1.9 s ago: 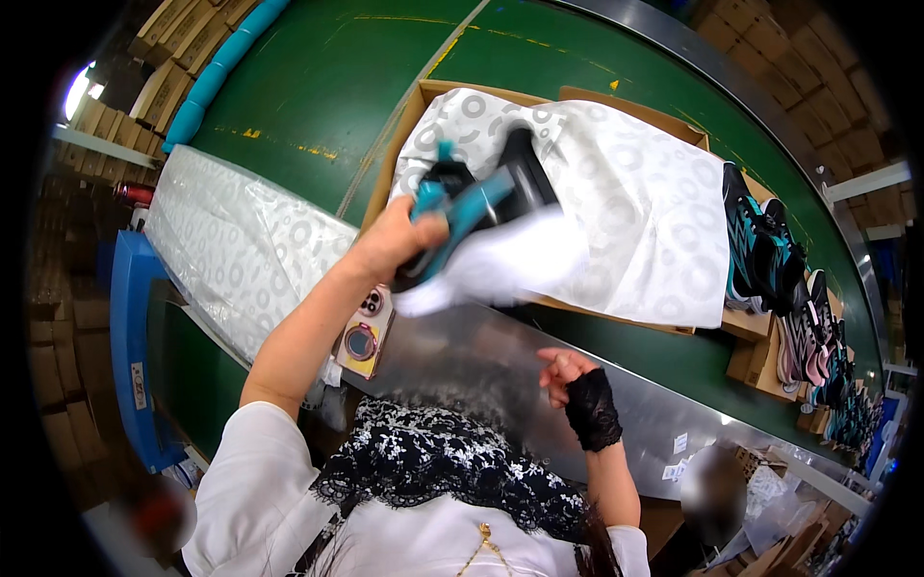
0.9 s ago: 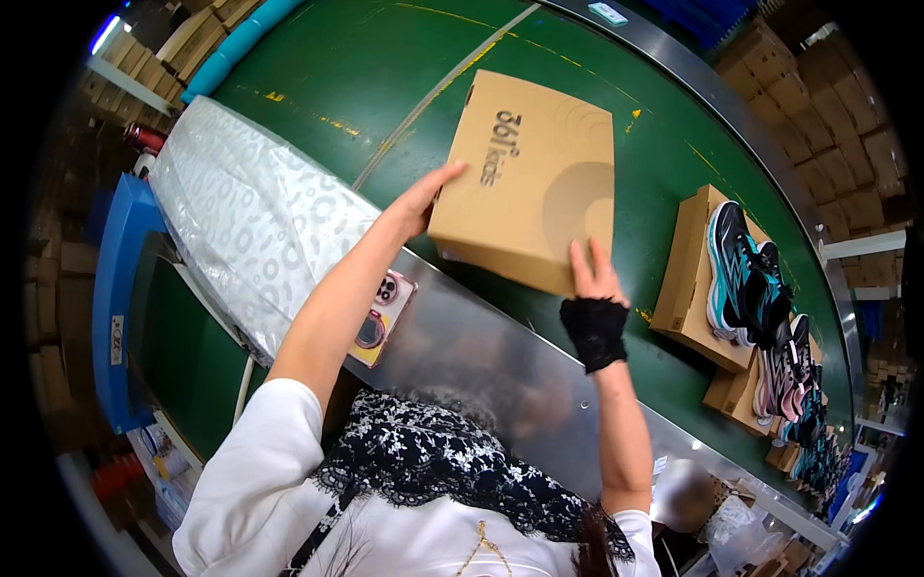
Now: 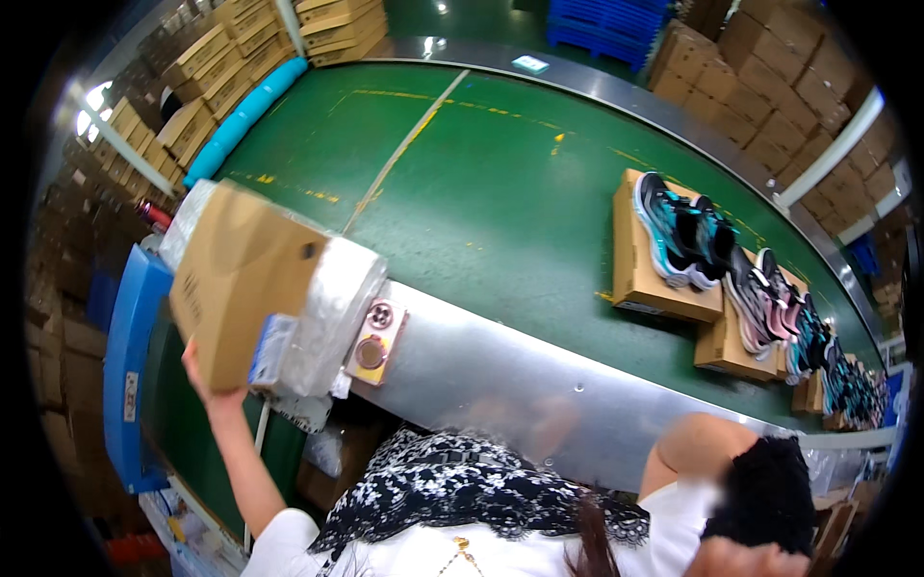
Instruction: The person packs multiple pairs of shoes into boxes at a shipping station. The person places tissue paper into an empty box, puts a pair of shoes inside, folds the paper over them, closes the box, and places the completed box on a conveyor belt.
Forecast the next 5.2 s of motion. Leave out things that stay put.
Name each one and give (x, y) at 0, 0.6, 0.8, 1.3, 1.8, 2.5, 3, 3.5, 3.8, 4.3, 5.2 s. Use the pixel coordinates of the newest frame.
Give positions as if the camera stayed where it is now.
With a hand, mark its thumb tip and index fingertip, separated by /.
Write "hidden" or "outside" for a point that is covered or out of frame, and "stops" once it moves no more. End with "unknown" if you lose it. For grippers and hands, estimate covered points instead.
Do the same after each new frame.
brown cardboard shoebox: (245, 286) (189, 463) (189, 463) (189, 463) hidden hidden hidden hidden hidden hidden hidden
brown cardboard shoebox: (660, 257) (660, 257) (660, 257) (660, 257) (660, 257) (660, 257) (660, 257) (660, 257) (663, 240) (622, 266) (593, 281)
black and teal sneaker: (664, 231) (664, 231) (664, 231) (664, 231) (664, 231) (636, 223) (522, 375) (494, 426) stops
black and teal sneaker: (710, 241) (710, 241) (710, 241) (710, 241) (710, 241) (676, 214) (577, 325) (517, 373) stops
left hand: (187, 345)/(209, 324) (229, 390)/(251, 388) (263, 370)/(285, 366) (279, 372)/(300, 370) (282, 380)/(299, 378) (418, 360)/(421, 353) (538, 286)/(528, 290) (515, 361)/(509, 351) (533, 342)/(526, 312) (483, 309)/(470, 307) (273, 307)/(272, 308)

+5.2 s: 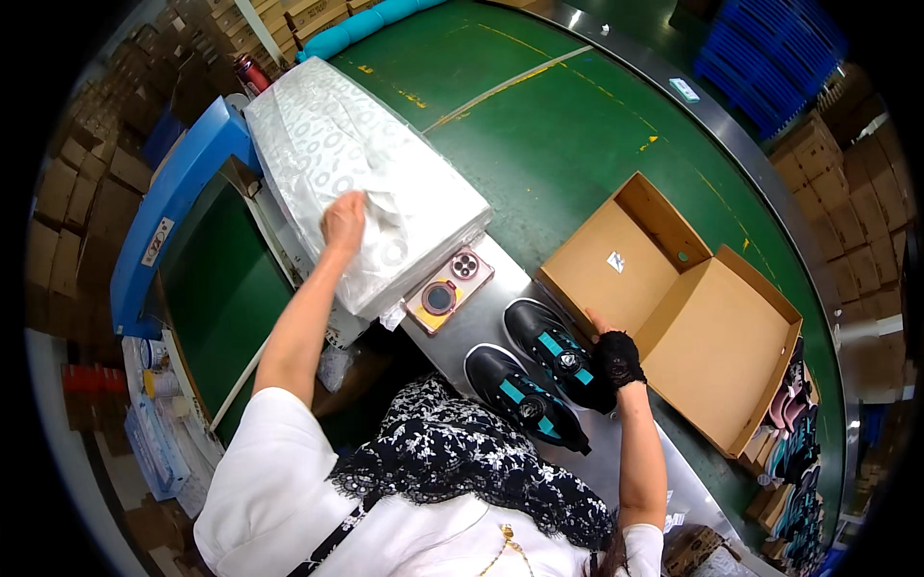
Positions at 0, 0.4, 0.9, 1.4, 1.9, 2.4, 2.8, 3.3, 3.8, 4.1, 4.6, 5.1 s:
brown cardboard shoebox: (667, 310) (706, 290) (706, 290) (706, 290) (706, 290) (706, 290) (706, 290) (706, 290) (706, 290) (677, 254) (643, 232) (498, 188)
black and teal sneaker: (523, 397) (523, 397) (523, 397) (523, 397) (570, 326) hidden hidden hidden hidden hidden hidden hidden
black and teal sneaker: (559, 353) (559, 353) (559, 353) (559, 353) (559, 353) (559, 353) (559, 353) (612, 325) (611, 256) (629, 268) hidden hidden
white patterned tissue sheet: (368, 216) (527, 217) (639, 311) (692, 319) (687, 304) (677, 296) (647, 296) (686, 287) (686, 287) (653, 281) hidden hidden
left hand: (358, 196)/(356, 196) (620, 163)/(618, 164) (572, 268)/(589, 222) (483, 200)/(481, 198) (530, 149)/(521, 148) (643, 208)/(648, 202) (578, 289)/(596, 259) (569, 356)/(589, 309) (609, 247)/(599, 264) (579, 230)/(576, 245) (559, 204)/(565, 224) (351, 170)/(400, 172)
right hand: (594, 338)/(589, 313) (596, 300)/(628, 245) (802, 448)/(799, 442) (716, 430)/(725, 433) (598, 403)/(610, 404) (597, 282)/(617, 273) (627, 399)/(637, 396) (635, 379)/(651, 366) (590, 388)/(596, 380) (619, 358)/(634, 343) (639, 333)/(644, 287) (657, 342)/(674, 316)

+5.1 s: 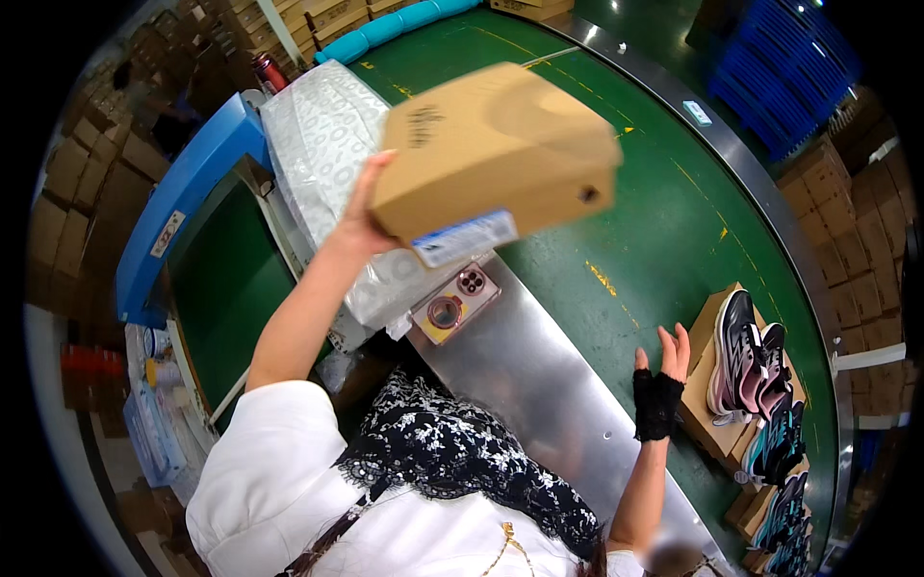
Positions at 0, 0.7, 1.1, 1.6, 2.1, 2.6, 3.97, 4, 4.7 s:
brown cardboard shoebox: (498, 162) (321, 267) (321, 267) hidden hidden hidden hidden hidden hidden
brown cardboard shoebox: (715, 378) (715, 378) (715, 378) (715, 378) (715, 378) (696, 304) (673, 301) stops
black and pink sneaker: (736, 353) (710, 313) (644, 371) (547, 369) (493, 367) stops
black and pink sneaker: (772, 368) (757, 338) (725, 360) (633, 354) (588, 354) (609, 272) stops
white patterned tissue sheet: hidden hidden hidden hidden hidden hidden (388, 159) (381, 145) (650, 295)
small white desiccant packet: hidden hidden hidden hidden hidden hidden (622, 312) (612, 287) (612, 287)
left hand: (393, 151)/(434, 161) (573, 239)/(570, 233) (689, 331)/(695, 320) (612, 326)/(622, 303) (553, 335)/(556, 325) (615, 375)/(639, 329) (356, 139)/(353, 145) (356, 130)/(354, 136) (651, 308)/(677, 271)
right hand: (651, 355)/(669, 331) (696, 357)/(722, 345) (664, 389)/(692, 384) (558, 399)/(597, 388) (548, 382)/(566, 368) (669, 377)/(710, 364) (631, 330)/(659, 312) (622, 324)/(650, 305) (781, 419)/(782, 411)

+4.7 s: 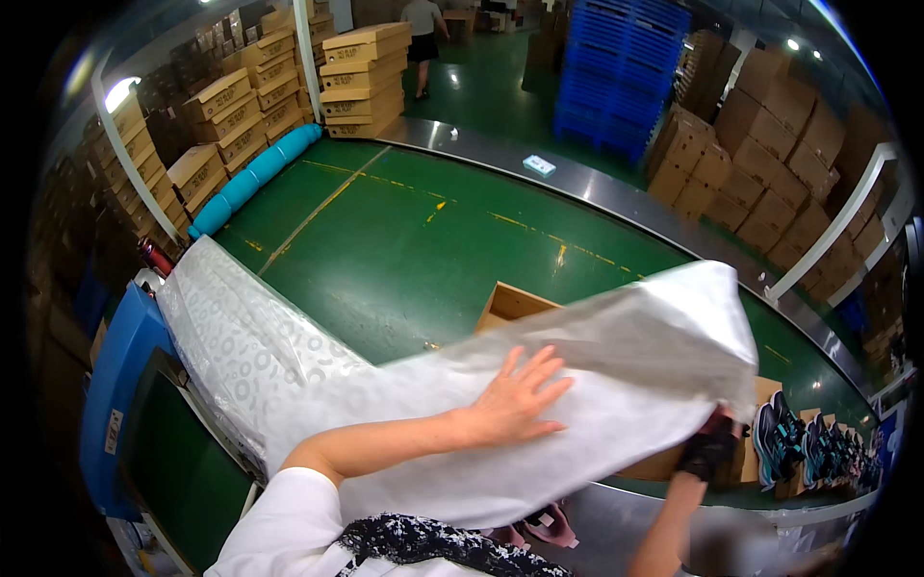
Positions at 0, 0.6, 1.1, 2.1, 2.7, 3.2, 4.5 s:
black and pink sneaker: (505, 537) (505, 537) (456, 491) (493, 398) (611, 421) (495, 365) hidden
black and pink sneaker: (549, 524) (549, 524) (549, 524) (549, 524) (549, 524) (549, 524) (462, 333)
white patterned tissue sheet: (549, 397) (598, 426) (590, 375) (609, 385) (569, 368) (571, 368) (570, 360)
left hand: (555, 417)/(563, 374) (429, 385)/(421, 384) (417, 289)/(398, 268) (485, 344)/(481, 355) (480, 353)/(478, 350) (456, 405)/(464, 392) (451, 379)/(445, 329)
right hand: (727, 408)/(725, 398) (713, 507)/(723, 505) (492, 538)/(502, 530) (537, 437)/(541, 443) (640, 466)/(630, 466) (482, 390)/(485, 387) (549, 441)/(569, 419)

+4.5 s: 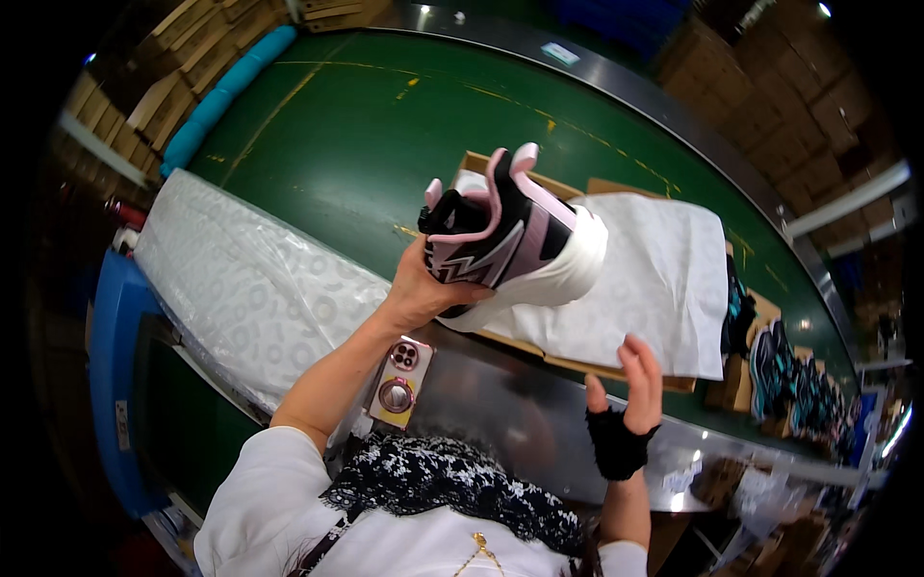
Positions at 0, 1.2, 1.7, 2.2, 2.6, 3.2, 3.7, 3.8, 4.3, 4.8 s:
brown cardboard shoebox: (577, 274) (561, 256) (500, 241) (494, 259) (344, 266) (201, 409) (287, 539) (287, 539) (287, 539) hidden
black and pink sneaker: (505, 245) (530, 252) hidden hidden hidden hidden hidden hidden hidden hidden
black and teal sneaker: (732, 310) (732, 310) (732, 310) (732, 310) (732, 310) (732, 310) (633, 358) (626, 405) (580, 448) (522, 432)
black and teal sneaker: (744, 317) (744, 317) (744, 317) (744, 317) (744, 317) (744, 317) (672, 332) (668, 369) (624, 392) (548, 378)
left hand: (484, 297)/(474, 234) (529, 251)/(508, 277) (449, 250)/(439, 254) (433, 198)/(466, 221) (269, 230)/(322, 232) (190, 372)/(214, 371) (612, 304)/(612, 271) (625, 323)/(624, 295) (563, 362)/(557, 345) (529, 360)/(519, 331)
right hand: (599, 374)/(626, 353) (605, 351)/(603, 343) (520, 329)/(505, 295) (606, 289)/(628, 243) (587, 360)/(603, 334) (637, 317)/(664, 287) (637, 362)/(648, 338) (637, 399)/(639, 372) (596, 442)/(599, 408) (540, 451)/(543, 426)

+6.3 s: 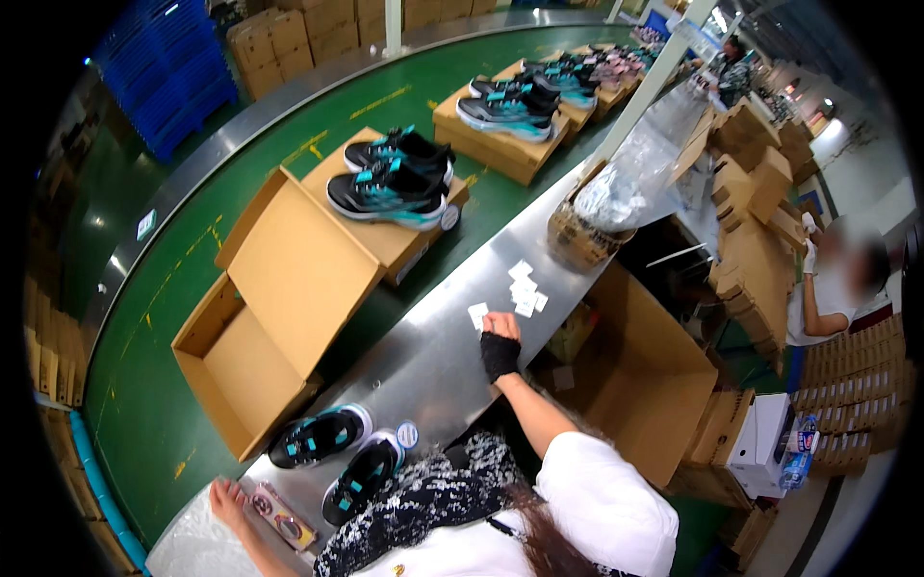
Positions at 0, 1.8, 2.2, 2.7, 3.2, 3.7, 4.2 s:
black and teal sneaker: (362, 479) (362, 479) (362, 479) (362, 479) (347, 480) (236, 262) (251, 359)
small white desiccant packet: (479, 314) (245, 384) (245, 384) (245, 384) (245, 384) (245, 384) hidden
white patterned tissue sheet: hidden hidden (219, 373) (302, 295) (238, 265) (318, 207) (306, 248)
right hand: (486, 318)/(491, 318) (280, 411)/(259, 377) (236, 286)/(245, 253) (429, 207)/(472, 194) (381, 483)/(385, 465) (237, 222)/(244, 220) (250, 362)/(267, 347)

